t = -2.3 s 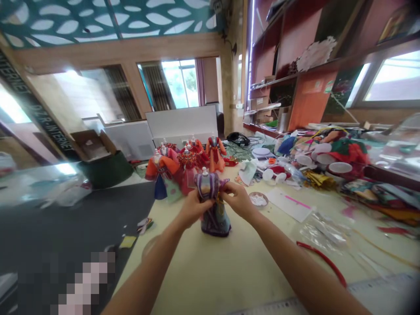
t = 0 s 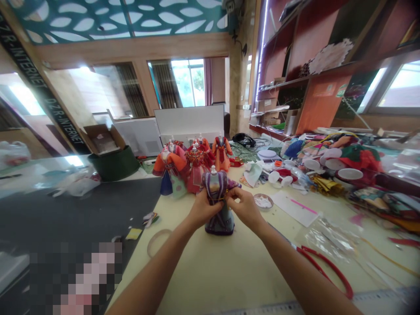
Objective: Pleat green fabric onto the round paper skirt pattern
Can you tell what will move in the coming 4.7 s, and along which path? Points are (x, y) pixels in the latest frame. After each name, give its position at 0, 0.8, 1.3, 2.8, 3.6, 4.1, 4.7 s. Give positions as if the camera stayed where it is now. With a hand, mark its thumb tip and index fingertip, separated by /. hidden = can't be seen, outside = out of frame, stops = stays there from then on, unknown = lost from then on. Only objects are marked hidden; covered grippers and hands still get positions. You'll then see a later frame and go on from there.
left hand: (224, 202)/(224, 190) (222, 201)/(224, 190) (224, 201)/(224, 188) (216, 205)/(214, 192) (216, 214)/(213, 195) (212, 219)/(206, 202) (205, 210)/(207, 210)
right hand: (230, 198)/(227, 200) (229, 198)/(228, 201) (228, 201)/(227, 198) (227, 200)/(226, 194) (226, 208)/(225, 192) (231, 218)/(230, 199) (231, 219)/(231, 203)

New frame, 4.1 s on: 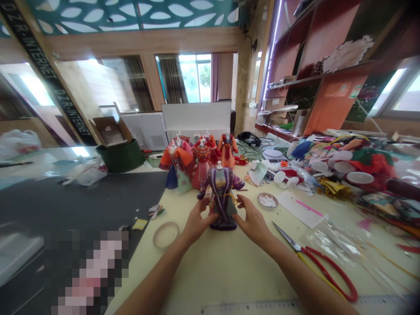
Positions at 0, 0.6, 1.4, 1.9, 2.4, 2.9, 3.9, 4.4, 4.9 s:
left hand: (217, 214)/(212, 197) (212, 205)/(213, 205) (210, 206)/(210, 207) (200, 201)/(198, 200) (202, 193)/(201, 190) (202, 188)/(200, 188) (192, 182)/(193, 184) (199, 189)/(200, 190) (195, 185)/(197, 185)
right hand: (236, 214)/(236, 196) (236, 216)/(236, 200) (224, 221)/(214, 214) (229, 228)/(221, 225) (248, 198)/(246, 196) (246, 183)/(245, 186) (267, 184)/(266, 185) (257, 187)/(254, 192) (252, 199)/(248, 193)

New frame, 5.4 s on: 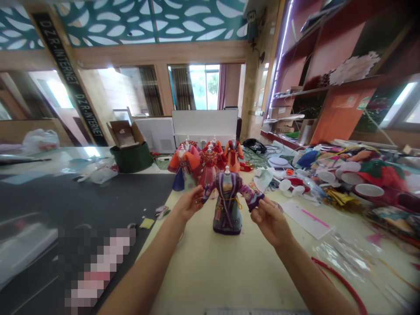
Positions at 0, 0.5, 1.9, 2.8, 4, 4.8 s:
left hand: (202, 188)/(203, 189) (196, 189)/(198, 189) (201, 192)/(200, 192) (199, 187)/(195, 178) (196, 186)/(190, 177) (198, 201)/(193, 197)
right hand: (259, 200)/(263, 209) (257, 200)/(256, 201) (256, 200)/(254, 201) (261, 188)/(263, 178) (262, 186)/(263, 180) (257, 197)/(259, 194)

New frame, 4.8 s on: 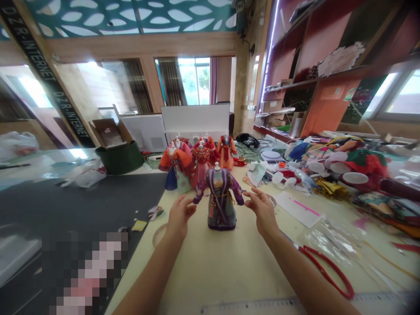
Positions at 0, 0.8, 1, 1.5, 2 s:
purple robe on miniature mannequin: (220, 199) (217, 199) (214, 199) (215, 194) (229, 189)
left hand: (191, 199)/(186, 195) (219, 245)/(224, 236) (226, 253)/(233, 246) (227, 259)/(233, 250) (225, 254)/(231, 249)
right hand: (250, 192)/(252, 189) (218, 166)/(218, 165) (214, 167)/(214, 165) (218, 164)/(217, 166) (241, 158)/(242, 159)

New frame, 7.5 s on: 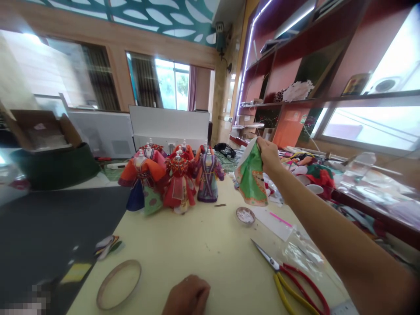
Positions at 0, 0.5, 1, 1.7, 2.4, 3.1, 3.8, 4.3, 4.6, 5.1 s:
green fabric skirt on round paper pattern: (252, 175) (232, 278) (209, 298) (214, 280) (216, 272) (212, 278) (211, 281) stops
left hand: (203, 290)/(208, 294) (202, 268)/(203, 255) (155, 262)/(161, 273) (172, 278)/(172, 252) (187, 259)/(190, 262) (194, 263)/(198, 254) (199, 262)/(202, 264) (197, 263)/(201, 266) (197, 262)/(201, 266) (190, 253)/(193, 254)
right hand: (257, 135)/(258, 146) (236, 208)/(230, 218) (244, 263)/(242, 266) (221, 227)/(219, 222) (211, 268)/(211, 273) (207, 265)/(206, 267) (206, 265)/(205, 265) (207, 265)/(203, 266) (207, 266)/(201, 265) (209, 266)/(205, 263)

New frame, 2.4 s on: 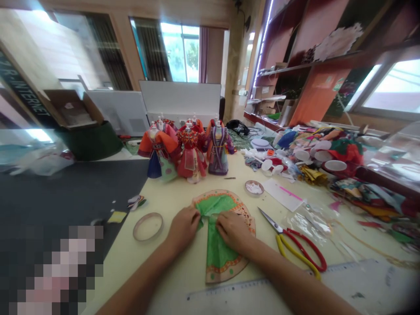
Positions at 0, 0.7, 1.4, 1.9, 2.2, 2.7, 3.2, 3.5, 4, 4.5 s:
green fabric skirt on round paper pattern: (223, 227) (219, 231) (218, 233) (218, 233) (218, 233) (220, 234) (222, 236) (221, 236) (219, 236) (217, 239)
left hand: (198, 216)/(201, 219) (204, 219)/(207, 213) (208, 218)/(211, 221) (207, 219)/(210, 222) (207, 218)/(210, 222) (200, 212)/(203, 213) (205, 219)/(207, 211) (210, 223)/(214, 214) (202, 210)/(201, 204) (196, 215)/(196, 219)
right hand: (219, 224)/(219, 228) (215, 221)/(214, 223) (214, 221)/(214, 222) (215, 222)/(212, 222) (215, 222)/(210, 221) (216, 222)/(213, 220) (218, 220)/(221, 227) (214, 216)/(217, 226) (217, 218)/(219, 224) (218, 218)/(220, 224)

